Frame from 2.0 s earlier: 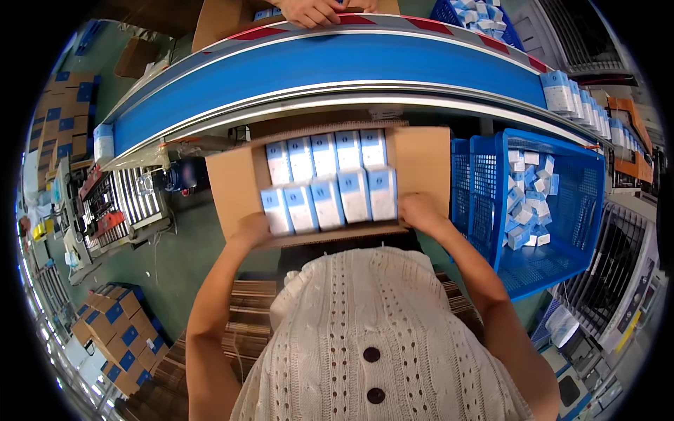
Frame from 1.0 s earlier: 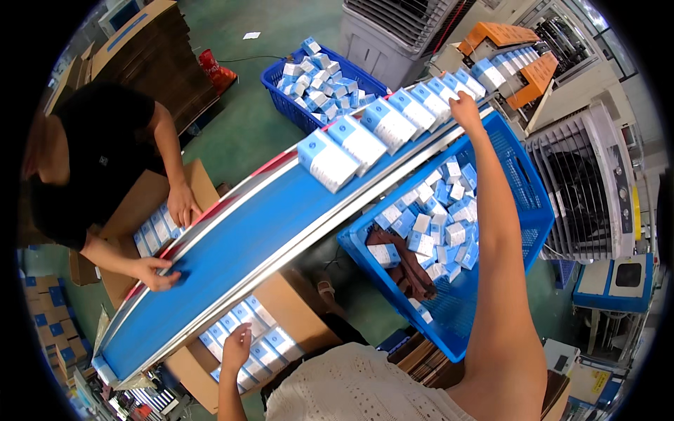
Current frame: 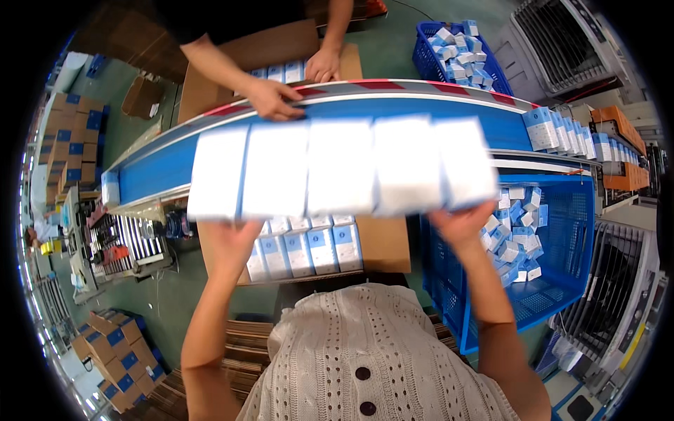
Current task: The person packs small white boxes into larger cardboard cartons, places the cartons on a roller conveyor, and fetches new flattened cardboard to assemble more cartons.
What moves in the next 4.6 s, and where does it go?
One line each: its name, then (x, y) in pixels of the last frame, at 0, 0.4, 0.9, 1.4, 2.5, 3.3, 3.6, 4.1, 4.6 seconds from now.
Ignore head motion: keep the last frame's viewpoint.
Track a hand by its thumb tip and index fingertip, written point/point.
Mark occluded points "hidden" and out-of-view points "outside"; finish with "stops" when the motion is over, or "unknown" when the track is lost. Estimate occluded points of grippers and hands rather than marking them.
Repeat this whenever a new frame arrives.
brown cardboard carton: (305, 244) (305, 244) (302, 232) (288, 236) (300, 233) stops
row of five white and blue boxes: (341, 168) (298, 208) (306, 204) (298, 208) (304, 204) stops
small white and blue box: hidden (256, 213) (260, 211) (260, 207) (258, 211) (562, 104) (558, 52) hidden hidden
left hand: (259, 211)/(217, 178) (255, 218)/(247, 217) (222, 232)/(212, 221) (254, 226)/(251, 209) (246, 224)/(242, 211) (239, 228)/(241, 223) (249, 241)/(251, 232) (273, 254)/(261, 270) (282, 250)/(268, 258)
right hand: (417, 205)/(454, 160) (354, 202)/(355, 201) (428, 195)/(435, 202) (294, 214)/(285, 209) (253, 206)/(253, 207) (598, 123)/(598, 124) (568, 72)/(561, 70) (346, 265)/(360, 265) (344, 259)/(356, 260)

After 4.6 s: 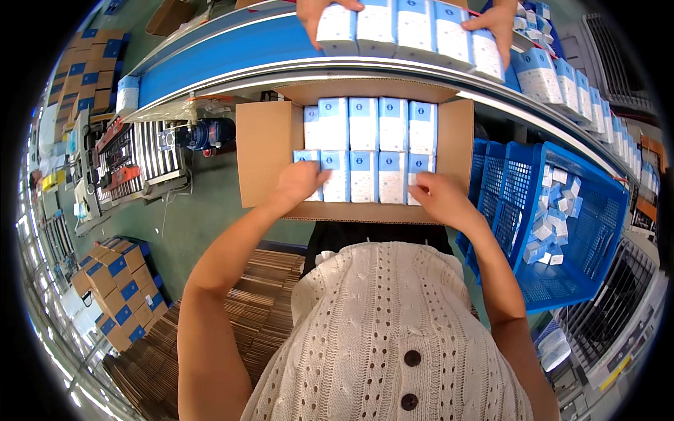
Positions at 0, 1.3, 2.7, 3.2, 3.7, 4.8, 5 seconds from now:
small white and blue box: hidden (454, 39) (377, 140) (367, 148) (299, 116) (330, 115) (337, 128)
left hand: (330, 170)/(309, 178) (446, 65)/(437, 38) (357, 146)/(356, 103) (350, 158)/(348, 115) (309, 134)/(275, 102) (332, 148)/(319, 123) (282, 174)/(270, 158)
right hand: (413, 188)/(425, 193) (481, 159)/(480, 171) (382, 147)/(384, 109) (366, 162)/(376, 124) (368, 166)/(381, 170) (400, 167)/(409, 165) (407, 167)/(412, 162)

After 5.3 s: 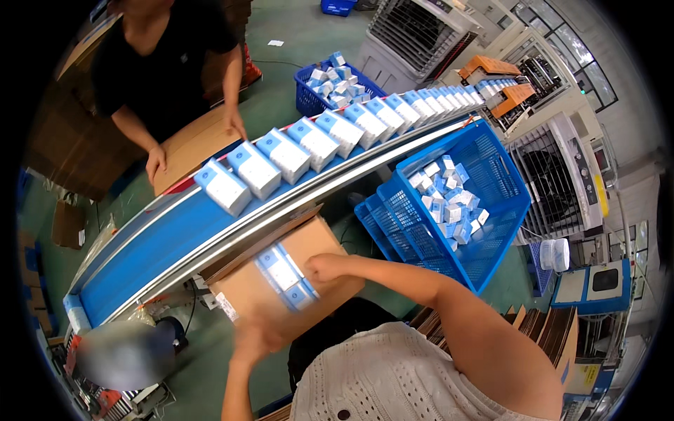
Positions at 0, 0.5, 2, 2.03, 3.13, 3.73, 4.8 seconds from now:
brown cardboard carton: (284, 280) (291, 277) (386, 222) (386, 222) (400, 214) (388, 246) (160, 360)
left hand: (276, 333)/(266, 314) (252, 323)/(233, 321) (368, 157)/(362, 133) (370, 153)/(363, 129) (410, 263)/(398, 251) (334, 276)/(314, 278) (114, 372)/(108, 377)
right hand: (310, 270)/(314, 266) (322, 254)/(330, 252) (356, 119)/(366, 113) (356, 119)/(367, 113) (422, 230)/(417, 230) (404, 198)/(400, 205) (202, 312)/(202, 320)

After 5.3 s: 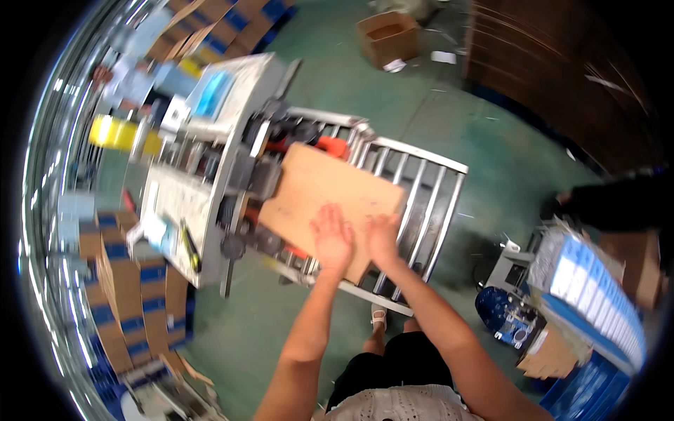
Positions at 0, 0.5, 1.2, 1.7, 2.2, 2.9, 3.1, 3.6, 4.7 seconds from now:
brown cardboard carton: hidden outside outside hidden (581, 360) (584, 352) (601, 359) (594, 378) (576, 363)
left hand: (348, 227)/(333, 208) (311, 208)/(306, 207) (587, 315)/(592, 314) unknown
right hand: (368, 224)/(373, 228) (451, 372)/(454, 368) outside unknown

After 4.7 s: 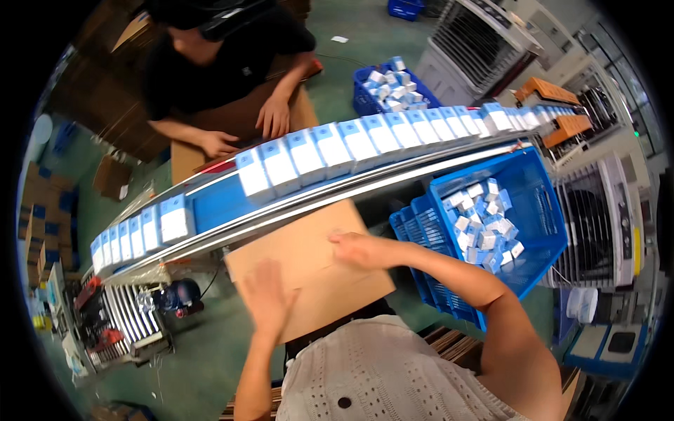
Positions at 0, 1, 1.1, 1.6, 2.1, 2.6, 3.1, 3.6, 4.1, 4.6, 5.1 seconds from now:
brown cardboard carton: (311, 270) (316, 256) (305, 258) (291, 278) (324, 262) stops
small white and blue box: hidden hidden hidden (381, 129) (378, 135) (376, 140) (386, 128) (428, 107) (428, 107) (428, 107) hidden
left hand: (291, 291)/(275, 263) (257, 266)/(250, 257) (250, 268)/(242, 261) (239, 305)/(234, 307) (354, 160)/(341, 141) (362, 166)/(349, 145) (353, 186)/(351, 172) (338, 247)/(340, 242) (346, 227)/(349, 218) (311, 169)/(296, 156) (293, 186)/(283, 167)
right hand: (338, 256)/(335, 252) (274, 300)/(277, 292) (331, 266)/(335, 253) (336, 243)/(342, 240) (378, 136)/(396, 119) (369, 153)/(372, 156) (367, 153)/(368, 147) (428, 195)/(430, 198) (445, 165)/(447, 169) (438, 131)/(437, 134) (418, 163)/(423, 168)

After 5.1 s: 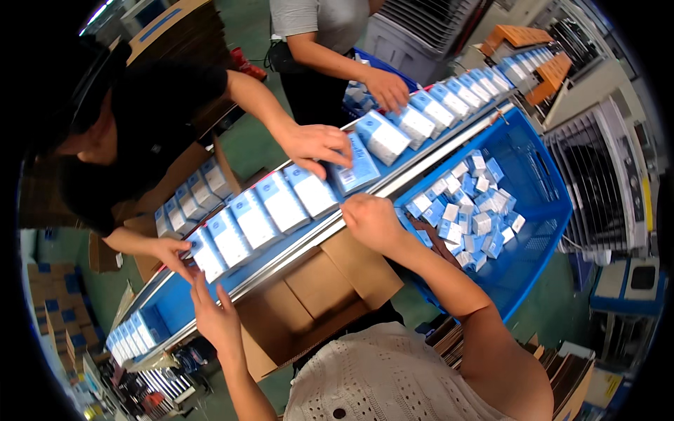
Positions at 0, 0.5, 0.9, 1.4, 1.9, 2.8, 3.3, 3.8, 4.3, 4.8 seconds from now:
small white and blue box: hidden hidden (443, 117) (443, 117) (411, 124) (414, 121) (513, 26) hidden hidden hidden
row of five white and blue boxes: hidden hidden hidden hidden hidden (420, 121) (418, 128) (406, 131) (390, 140) (360, 153)
left hand: (216, 286)/(201, 273) (328, 314)/(330, 304) (325, 312)/(326, 300) unknown
right hand: (347, 209)/(355, 212) (332, 217)/(333, 213) (359, 239)/(362, 239) (391, 201)/(393, 205) (382, 127)/(389, 127) (360, 133)/(348, 129) (511, 32)/(513, 33) (449, 107)/(449, 107) (426, 124)/(426, 123) (390, 125)/(398, 118)

